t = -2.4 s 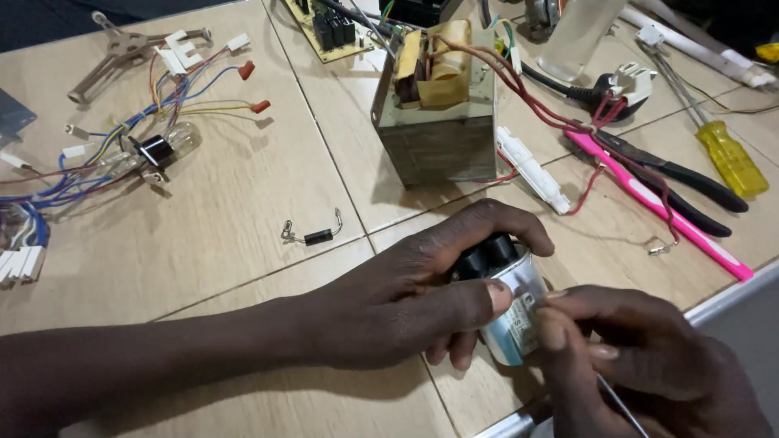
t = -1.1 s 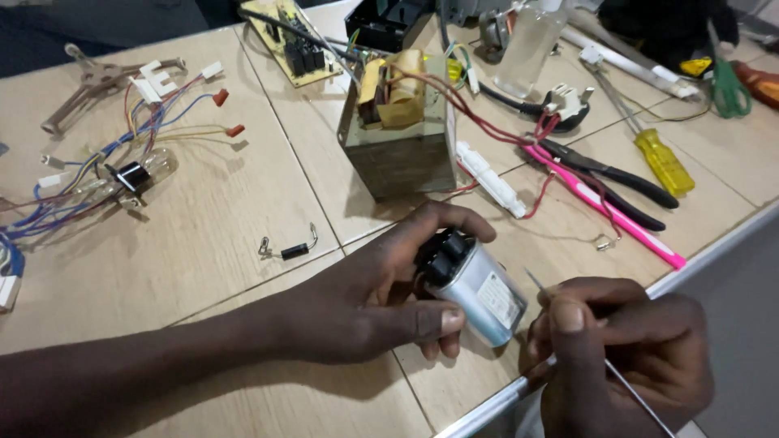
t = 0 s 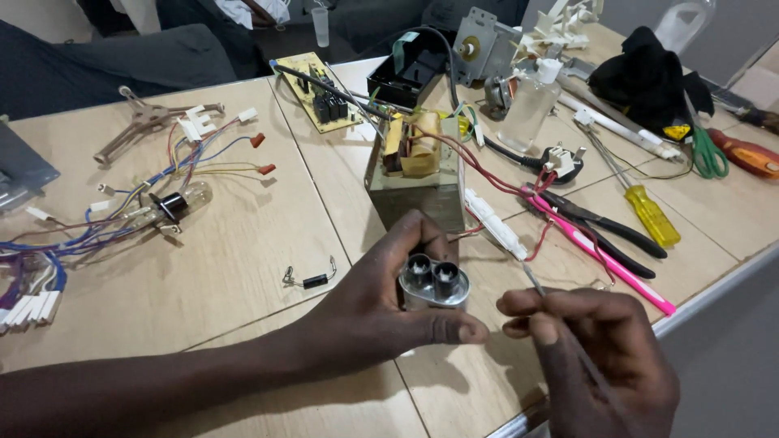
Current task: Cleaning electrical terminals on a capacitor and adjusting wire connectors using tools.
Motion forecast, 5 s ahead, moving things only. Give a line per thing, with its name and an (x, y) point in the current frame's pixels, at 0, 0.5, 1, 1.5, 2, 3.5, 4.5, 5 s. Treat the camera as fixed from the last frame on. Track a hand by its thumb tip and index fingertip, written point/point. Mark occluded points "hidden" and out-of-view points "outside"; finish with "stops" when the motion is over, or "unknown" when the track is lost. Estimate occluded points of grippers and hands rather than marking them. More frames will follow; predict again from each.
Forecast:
silver oval capacitor: (433, 287) (439, 296) (449, 301) (456, 324) (455, 330) (474, 304) (434, 257) (442, 272)
thin metal rod tool: (575, 344) (630, 319) (637, 321) (644, 348) (633, 374) (567, 354) (622, 203) (611, 262)
left hand: (481, 332)/(438, 273) (472, 314)/(470, 279) (479, 354)/(453, 281) (484, 376)/(469, 312) (482, 370)/(462, 326) (445, 319)/(481, 317) (464, 302)/(464, 242) (463, 309)/(479, 258)
right hand: (538, 315)/(545, 303) (560, 272)/(551, 272) (598, 279)/(547, 283) (673, 338)/(590, 324) (653, 359)/(590, 346) (657, 256)/(618, 283) (570, 221)/(533, 231) (527, 272)/(513, 265)

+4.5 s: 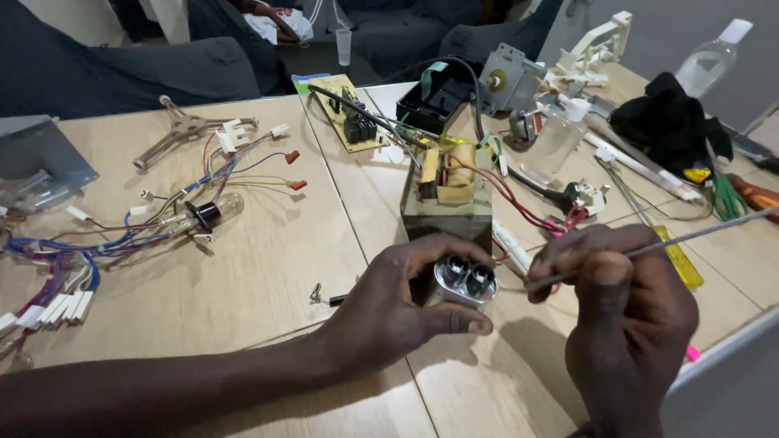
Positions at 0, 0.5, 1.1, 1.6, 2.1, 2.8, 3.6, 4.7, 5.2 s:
silver oval capacitor: (463, 282) (471, 298) (474, 307) (473, 309) (473, 310) (475, 318) (477, 320) (481, 309) (476, 317)
thin metal rod tool: (657, 246) (643, 299) (640, 310) (633, 309) (626, 311) (622, 326) (619, 345) hidden hidden
left hand: (492, 329)/(492, 269) (491, 336)/(508, 287) (489, 328)/(507, 300) (488, 332)/(510, 303) (488, 327)/(509, 306) (494, 355)/(507, 311) (491, 367)/(506, 308) (496, 369)/(505, 297) (461, 370)/(453, 290)
right hand: (607, 260)/(564, 265) (561, 305)/(542, 296) (541, 305)/(530, 309) (546, 305)/(528, 308) (546, 310)/(527, 311) (547, 329)/(526, 326) (575, 349)/(545, 322) (670, 306)/(594, 316) (632, 276)/(581, 306)

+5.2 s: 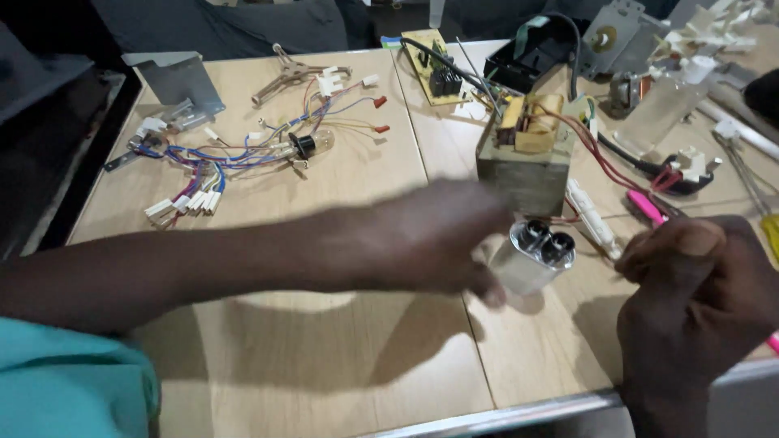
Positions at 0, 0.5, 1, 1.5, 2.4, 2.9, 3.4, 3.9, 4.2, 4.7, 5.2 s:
silver oval capacitor: (532, 259) (532, 259) (532, 259) (513, 247) (495, 209) stops
thin metal rod tool: hidden (478, 325) (749, 383) (643, 325) (732, 339) (653, 330) (576, 272) stops
small black diode with wire connectors: hidden hidden hidden (532, 328) (551, 299) (552, 299) (570, 290) (568, 294) (571, 277) (559, 289) (539, 292)
left hand: (508, 298)/(513, 231) (397, 235)/(388, 227) (504, 322)/(496, 327) (528, 357)/(499, 331) (501, 281)/(561, 283) (531, 294)/(542, 289) (554, 291)/(577, 281) (570, 291)/(577, 293) (566, 282)/(565, 281) (569, 293)/(581, 286) (554, 298)/(547, 298)
right hand: (706, 222)/(645, 257) (488, 332)/(528, 363) (690, 356)/(637, 345) (593, 279)/(555, 253) (677, 298)/(625, 291) (622, 299)/(592, 267) (607, 302)/(605, 275) (602, 299)/(592, 314) (627, 294)/(589, 291) (585, 308)/(589, 313) (562, 309)/(563, 321)

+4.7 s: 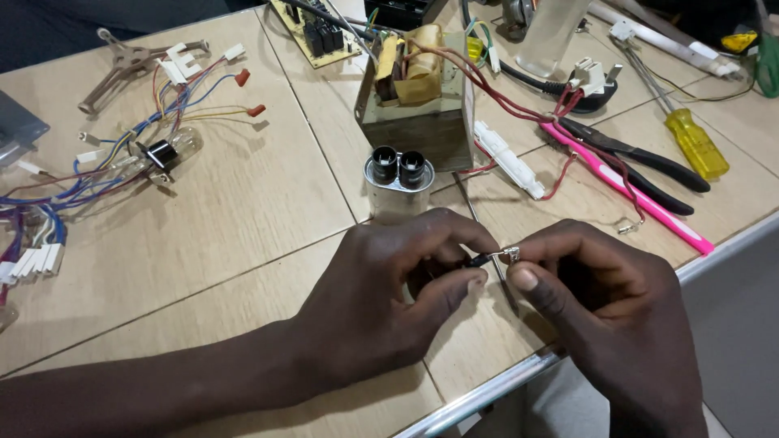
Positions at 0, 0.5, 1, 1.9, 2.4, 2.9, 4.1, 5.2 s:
thin metal rod tool: (487, 242) (487, 242) (487, 242) (516, 259) (562, 261) (530, 321) (502, 323) (512, 280)
small black diode with wire connectors: (478, 259) (460, 267) (460, 271) (457, 289) (437, 290) (447, 277) (447, 278) (456, 272)
left hand: (483, 271)/(495, 257) (474, 273)/(468, 273) (472, 267)/(483, 254) (450, 280)/(455, 285) (444, 339)/(471, 293) (476, 316)/(461, 267) (471, 314)/(448, 283) (477, 298)/(455, 282)
right hand: (513, 269)/(518, 273) (487, 280)/(492, 292) (523, 269)/(522, 256) (539, 292)/(552, 283) (580, 314)/(600, 307) (547, 323)/(548, 319) (527, 318)/(521, 326) (546, 275)/(511, 264)

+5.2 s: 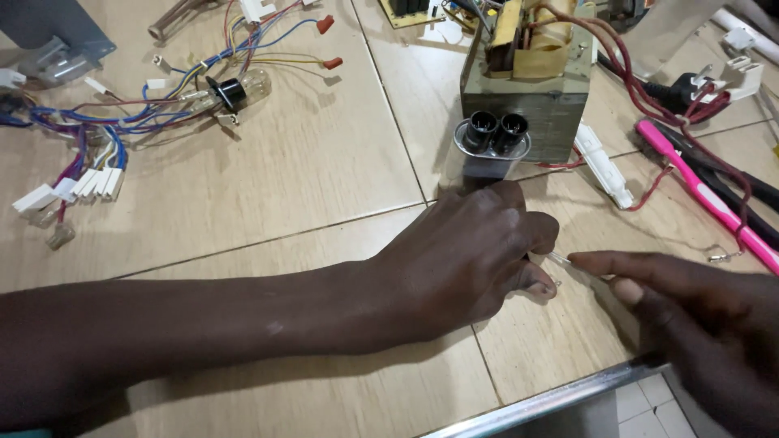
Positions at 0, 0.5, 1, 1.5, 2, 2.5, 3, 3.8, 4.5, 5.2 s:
thin metal rod tool: (602, 277) (602, 281) (609, 287) (598, 290) (597, 285) (598, 306) (611, 285) (595, 281) (580, 259) (584, 252)
small black diode with wire connectors: (531, 259) (527, 255) (526, 252) (524, 254) (524, 252) (524, 252) (530, 254) (531, 255) (539, 259) (549, 258)
left hand: (550, 290)/(527, 269) (548, 289)/(522, 249) (553, 287)/(509, 262) (550, 285)/(513, 263) (550, 288)/(508, 261) (544, 277)/(508, 259) (552, 290)/(511, 264) (562, 292)/(511, 263) (552, 282)/(512, 264) (553, 276)/(526, 256)
right hand: (624, 280)/(581, 262) (633, 303)/(592, 280) (633, 301)/(601, 284) (610, 301)/(587, 284) (609, 293)/(580, 278) (602, 335)/(584, 272) (663, 341)/(605, 290) (640, 334)/(593, 280) (619, 311)/(582, 256) (655, 299)/(588, 253)

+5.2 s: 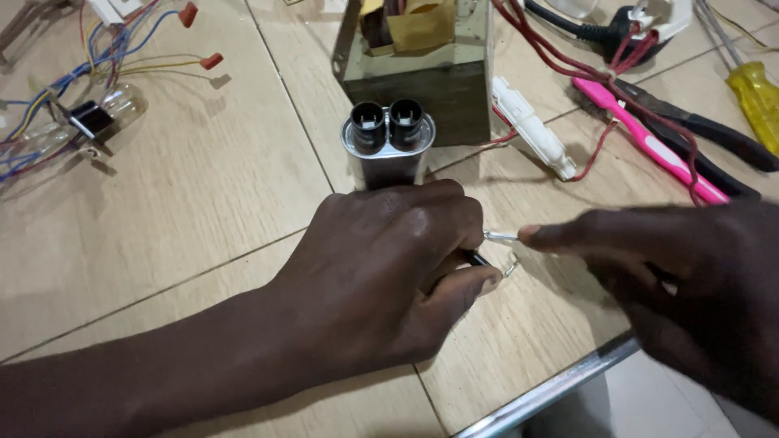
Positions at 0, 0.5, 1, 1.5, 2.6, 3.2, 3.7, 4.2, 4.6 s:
thin metal rod tool: (526, 237) (506, 236) (542, 236) (521, 240) (545, 264) (544, 263) (543, 263) (534, 264) (565, 290)
small black diode with wire connectors: (477, 260) (478, 260) (479, 262) (478, 259) (487, 275) (491, 276) (495, 282) (493, 272) (481, 261)
left hand: (484, 280)/(452, 261) (485, 280)/(457, 264) (490, 277)/(454, 265) (495, 277)/(454, 253) (486, 258)/(464, 252) (486, 267)/(461, 252) (497, 273)/(463, 266) (491, 278)/(464, 270) (495, 289)/(480, 228)
right hand: (607, 278)/(528, 240) (617, 256)/(513, 225) (550, 236)/(511, 238) (583, 294)/(525, 230) (617, 293)/(549, 262) unknown

